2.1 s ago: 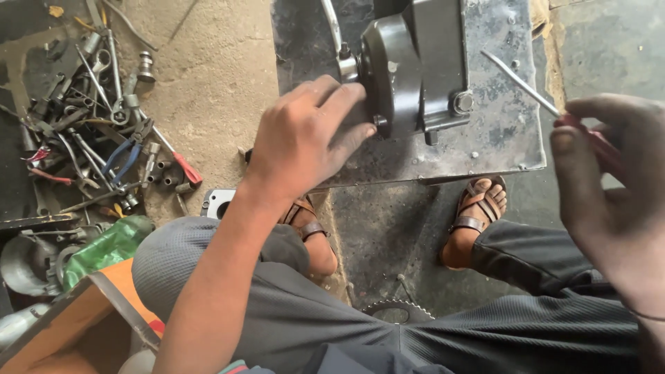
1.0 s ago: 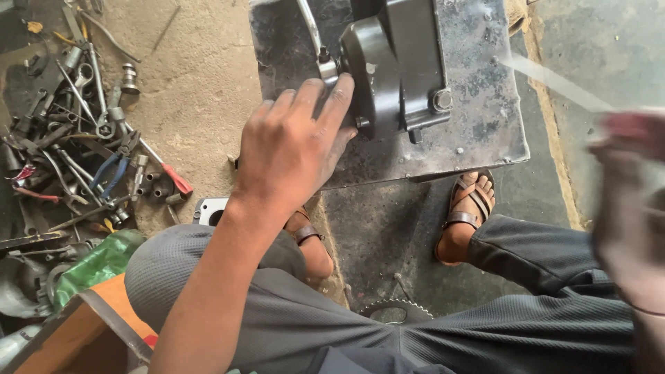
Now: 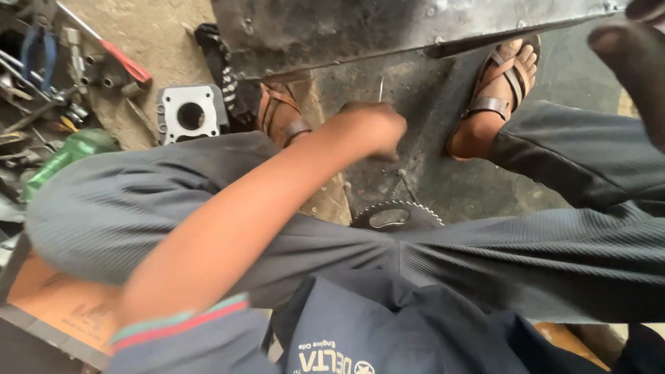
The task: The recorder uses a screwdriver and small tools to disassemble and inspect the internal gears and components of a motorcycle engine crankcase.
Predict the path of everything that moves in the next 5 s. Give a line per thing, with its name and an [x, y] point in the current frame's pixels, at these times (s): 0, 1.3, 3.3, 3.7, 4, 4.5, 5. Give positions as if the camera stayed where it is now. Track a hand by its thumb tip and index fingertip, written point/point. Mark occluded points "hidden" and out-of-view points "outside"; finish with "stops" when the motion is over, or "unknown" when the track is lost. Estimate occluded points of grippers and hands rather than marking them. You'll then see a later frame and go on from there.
red-handled screwdriver with bent shaft: [380, 96] [393, 121] outside outside stops
left hand: [393, 153]/[384, 140] [378, 126]/[383, 113] [583, 7]/[573, 18] outside outside outside [196, 39]/outside
right hand: [593, 66]/[601, 45] outside unknown

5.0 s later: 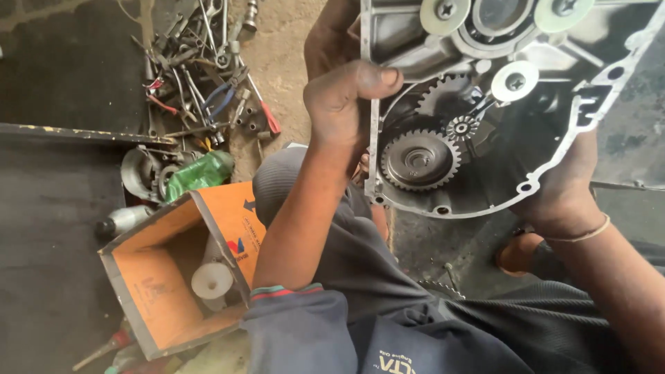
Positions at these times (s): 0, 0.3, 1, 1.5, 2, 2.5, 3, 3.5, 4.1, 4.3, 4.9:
metal crankcase cover with gears and kick-start lever: [483, 88] [480, 90] [482, 95] [503, 95] [509, 90] [492, 93] [475, 93] [480, 113] [467, 118] stops
left hand: [387, 80]/outside [372, 73]/outside [378, 32]/outside [412, 34]/[423, 11] [443, 26]/[440, 34] [439, 34]/[442, 31] [425, 46]/[432, 33] [427, 75]/[426, 55] [427, 72]/[426, 70] [430, 71]/[424, 78] [426, 62]/[427, 70]
right hand: [566, 100]/[533, 115] [584, 117]/[548, 134] [490, 184]/[508, 113] [507, 176]/[531, 121] [527, 132]/[518, 114] [498, 136]/[495, 123] [489, 140]/[485, 136] [486, 162]/[490, 142] [471, 166]/[478, 144] [469, 166]/[477, 144] [471, 157]/[473, 145]

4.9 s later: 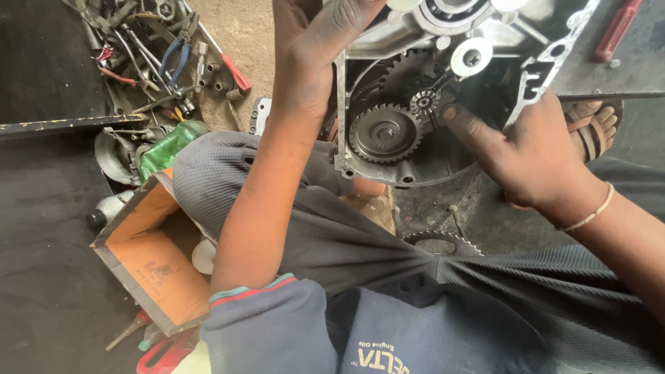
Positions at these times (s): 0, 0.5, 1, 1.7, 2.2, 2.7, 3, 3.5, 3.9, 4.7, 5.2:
metal crankcase cover with gears and kick-start lever: [445, 58] [443, 60] [438, 58] [446, 35] [446, 37] [446, 36] [445, 35] [411, 22] [404, 29] [402, 37] [410, 33]
left hand: [368, 0]/[374, 9] [365, 5]/[366, 10] outside outside outside [377, 9]/outside [377, 10]/outside outside outside outside outside
right hand: [451, 117]/[453, 98] [450, 118]/[454, 98] [455, 108]/[461, 85] [591, 12]/[547, 4] outside outside outside outside outside outside outside

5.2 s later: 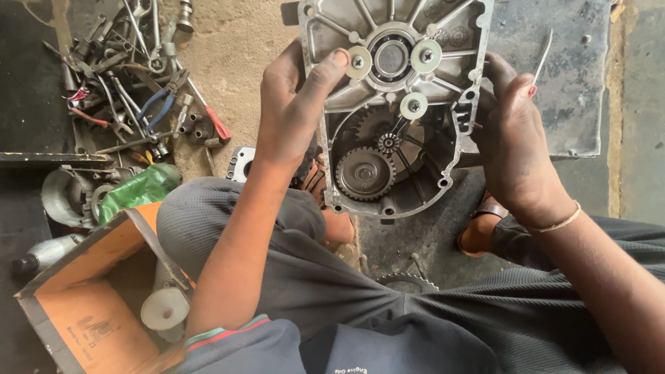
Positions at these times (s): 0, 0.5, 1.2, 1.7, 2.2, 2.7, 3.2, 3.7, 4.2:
metal crankcase cover with gears and kick-start lever: [393, 98] [409, 98] [406, 98] [402, 98] [409, 98] [405, 95] [436, 145] [420, 145] [421, 145]
left hand: [339, 63]/[348, 50] [350, 47]/[349, 68] [355, 49]/[357, 62] [353, 48]/[360, 47] [347, 48]/[358, 53] [328, 28]/[344, 44] [416, 80]/[408, 82] [392, 112]/[402, 94] [401, 102]/[405, 86]
right hand: [526, 75]/[467, 47] [441, 119]/[490, 42] [406, 156]/[392, 140] [412, 140]/[402, 124] [498, 74]/[513, 40] [441, 127]/[462, 57] [454, 161]/[470, 103] [459, 150]/[476, 83] [455, 153]/[462, 100]

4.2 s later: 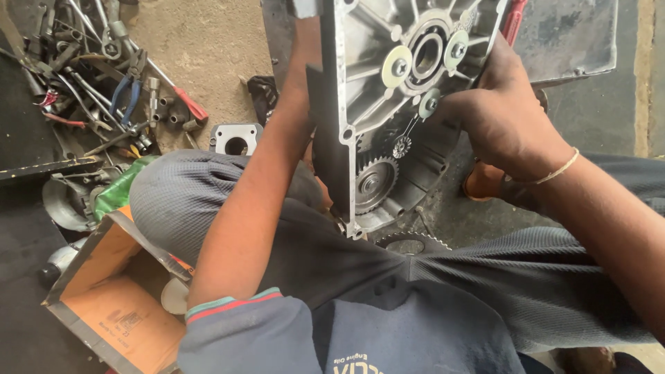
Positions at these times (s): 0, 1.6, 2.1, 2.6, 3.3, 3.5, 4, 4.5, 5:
metal crankcase cover with gears and kick-start lever: [400, 104] [394, 141] [412, 125] [367, 140] [339, 144] [351, 143] [387, 152] [561, 108] [418, 141]
right hand: [437, 108]/[438, 41] [409, 125]/[408, 53] [456, 96]/[456, 36] [384, 172]/[399, 23] [408, 122]/[434, 19] [417, 132]/[449, 33] [494, 148]/[499, 35] [498, 154]/[547, 17] [468, 143]/[545, 11]

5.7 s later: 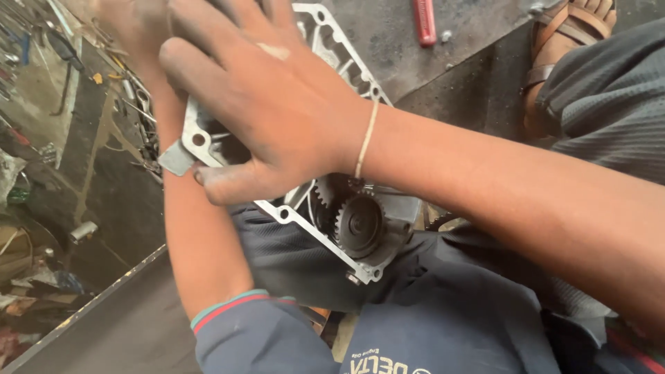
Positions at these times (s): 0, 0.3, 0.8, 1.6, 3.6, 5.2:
metal crankcase cover with gears and kick-start lever: [306, 161] [324, 162] [324, 158] [331, 166] [299, 47] [348, 14]
left hand: outside/[157, 6] outside/[168, 20] outside/[164, 23] [419, 272]/[299, 210] outside/[203, 8] outside
right hand: [224, 167]/[191, 60] [243, 168]/[227, 67] [246, 160]/[237, 77] [243, 158]/[237, 103] [385, 85]/[376, 127] [309, 164]/[324, 138]

